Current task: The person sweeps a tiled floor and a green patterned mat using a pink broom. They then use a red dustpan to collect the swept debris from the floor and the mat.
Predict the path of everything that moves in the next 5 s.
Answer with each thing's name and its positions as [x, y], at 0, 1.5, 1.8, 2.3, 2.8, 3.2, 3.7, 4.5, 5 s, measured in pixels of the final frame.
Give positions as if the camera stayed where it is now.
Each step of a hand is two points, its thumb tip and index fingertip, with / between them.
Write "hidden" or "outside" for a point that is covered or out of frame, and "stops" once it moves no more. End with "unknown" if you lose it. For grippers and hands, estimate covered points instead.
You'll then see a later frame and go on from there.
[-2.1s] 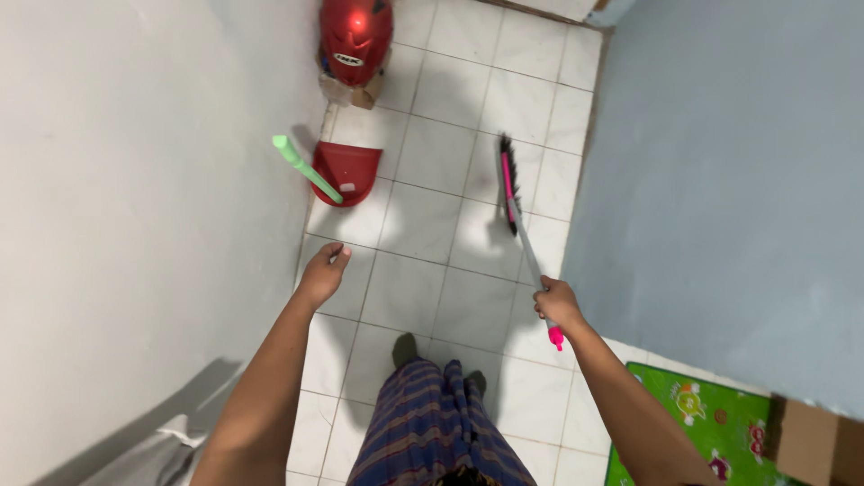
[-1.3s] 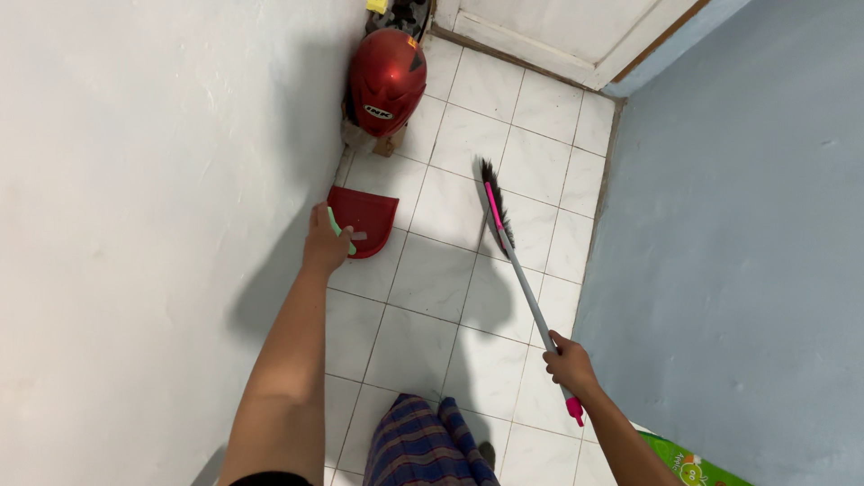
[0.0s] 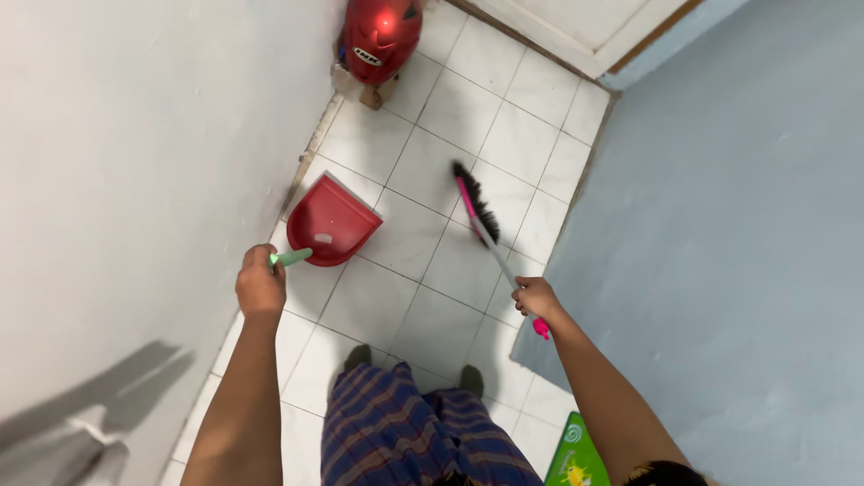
pink broom with black bristles and grey handle: [479, 227] [491, 324] [490, 379] [411, 370] [479, 321] [450, 327] [409, 430] outside outside
red dustpan with green handle: [329, 224] [349, 462] [347, 467] outside outside outside outside outside outside
left hand: [278, 264]/[273, 254] [325, 480]/[301, 483] outside outside outside outside outside outside outside
right hand: [516, 295]/[517, 279] [549, 382]/[546, 373] [524, 404]/[527, 409] [478, 398]/[483, 402] [552, 377]/[546, 371] [525, 377]/[521, 366] [541, 451]/[521, 420] outside/[482, 485] outside

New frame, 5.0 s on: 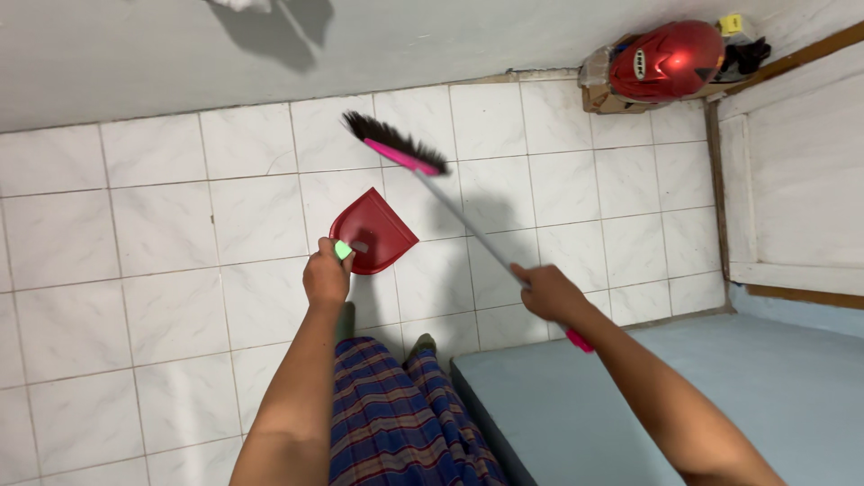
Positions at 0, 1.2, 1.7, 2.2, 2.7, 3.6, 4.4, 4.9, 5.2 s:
pink broom with black bristles and grey handle: [420, 175] [395, 223] [315, 235] [295, 253] [327, 196] [317, 189] [300, 225] [271, 234] [320, 235]
red dustpan with green handle: [370, 235] [312, 256] [286, 267] [274, 272] [264, 283] [267, 287] [255, 299] stops
left hand: [352, 254]/[333, 246] [293, 278]/[275, 274] [270, 289]/[249, 287] [263, 290]/[242, 287] [246, 304]/[223, 303] [249, 312]/[226, 311] [251, 319]/[228, 320] stops
right hand: [530, 291]/[514, 263] [459, 298]/[452, 283] [428, 309]/[425, 286] [413, 314]/[407, 292] [413, 273]/[403, 255] [417, 266]/[403, 246] [411, 302]/[394, 280] [418, 313]/[407, 289] [409, 306]/[398, 285]

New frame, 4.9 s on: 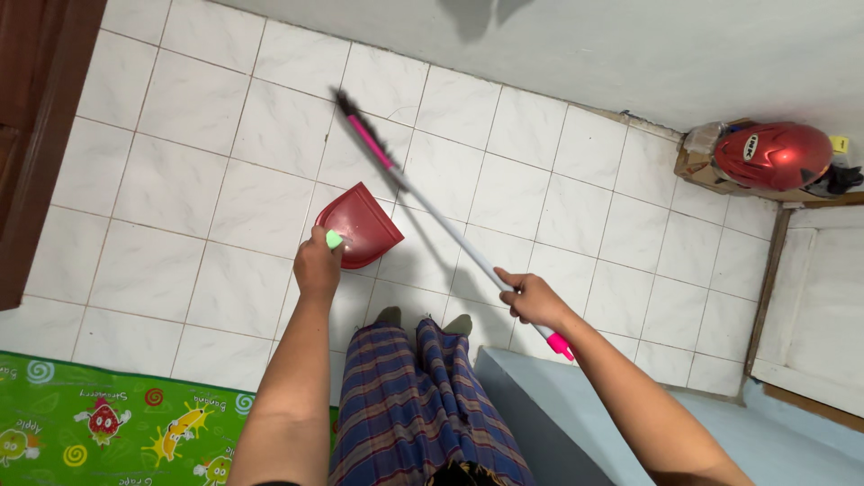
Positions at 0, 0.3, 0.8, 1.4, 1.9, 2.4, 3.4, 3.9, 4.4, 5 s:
pink broom with black bristles and grey handle: [397, 174] [427, 194] [438, 171] [389, 206] [422, 154] [367, 222] [415, 206] [566, 239] [562, 324] [512, 263]
red dustpan with green handle: [356, 228] [352, 229] [376, 224] [368, 230] [335, 234] [331, 240] [367, 234] [448, 228] [460, 248] [441, 228]
left hand: [343, 245]/[325, 239] [339, 247]/[320, 242] [358, 242]/[342, 234] [356, 244]/[338, 237] [311, 256]/[290, 250] [314, 255]/[297, 250] [336, 244]/[321, 231] [415, 224]/[405, 208] [425, 237]/[417, 219] [415, 219]/[406, 199]
right hand: [504, 296]/[495, 271] [485, 288]/[478, 266] [527, 295]/[522, 271] [495, 309]/[486, 286] [497, 263]/[487, 239] [461, 311]/[453, 288] [495, 336]/[492, 312] [567, 368]/[573, 348] [545, 405]/[545, 392] [495, 381]/[503, 365]

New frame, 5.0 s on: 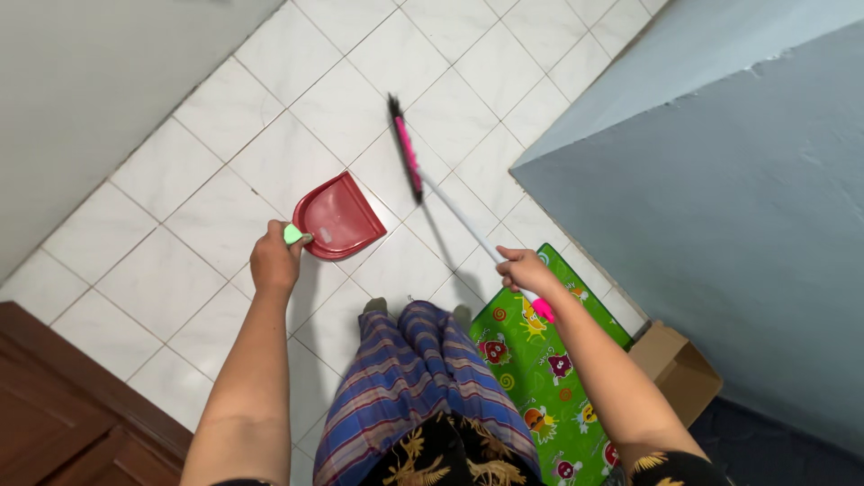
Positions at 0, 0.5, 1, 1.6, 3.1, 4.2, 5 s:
pink broom with black bristles and grey handle: [420, 173] [453, 212] [519, 236] [439, 217] [392, 195] [482, 246] [450, 234]
red dustpan with green handle: [336, 219] [343, 210] [365, 220] [294, 259] [232, 214] [394, 267] [398, 272]
left hand: [310, 236]/[285, 231] [305, 236]/[288, 224] [309, 241]/[293, 231] [251, 287]/[230, 282] [164, 245]/[144, 234] [365, 279]/[350, 272] [361, 292]/[348, 283]
right hand: [499, 268]/[496, 248] [489, 293]/[489, 277] [541, 317]/[539, 302] [474, 287]/[475, 272] [446, 265]/[446, 268] [508, 342]/[501, 326] [499, 335]/[488, 315]

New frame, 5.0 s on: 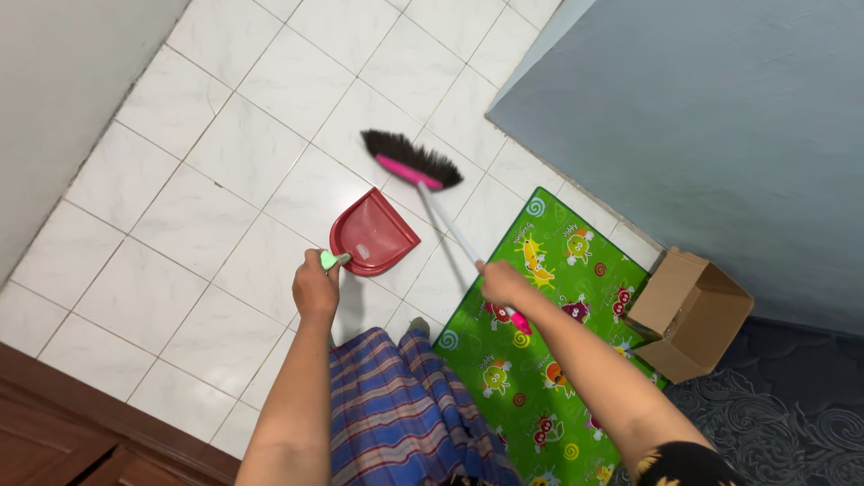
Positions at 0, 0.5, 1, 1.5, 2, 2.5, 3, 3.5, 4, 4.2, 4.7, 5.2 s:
pink broom with black bristles and grey handle: [423, 189] [416, 206] [537, 251] [669, 389] outside outside outside outside outside outside outside [752, 437]
red dustpan with green handle: [371, 236] [367, 236] [422, 243] [559, 314] [694, 435] [795, 475] [797, 478] outside [785, 485] outside [789, 482] [714, 421]
left hand: [337, 262]/[322, 256] [337, 254]/[320, 248] [390, 225]/[380, 211] [547, 294]/[548, 274] [678, 411]/[687, 393] [752, 466]/[776, 468] [732, 476]/[746, 482] outside outside outside [726, 467]/[753, 468] [679, 385]/[697, 373]
right hand: [491, 283]/[478, 265] [519, 324]/[511, 297] [575, 402]/[578, 371] outside outside outside outside outside outside outside outside outside

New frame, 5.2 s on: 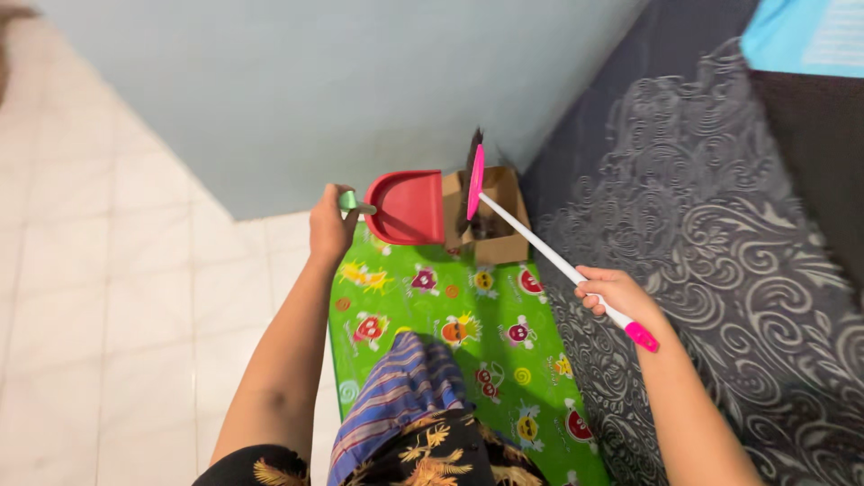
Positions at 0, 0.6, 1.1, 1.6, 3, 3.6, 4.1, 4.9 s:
pink broom with black bristles and grey handle: [482, 197] [319, 233] [280, 230] [198, 305] [67, 239] [74, 297] outside outside
red dustpan with green handle: [402, 208] [166, 274] [104, 335] [91, 361] [7, 383] [16, 384] outside outside
left hand: [357, 208]/[345, 190] [109, 300]/[93, 289] [65, 361]/[57, 356] [73, 388]/[60, 386] outside [2, 420]/outside outside outside
right hand: [583, 286]/[575, 269] [414, 264]/[408, 259] [345, 272]/[342, 260] [263, 350]/[267, 336] [186, 247]/[185, 234] [177, 282]/[175, 280] [95, 264]/[95, 262] [84, 281]/[88, 275]

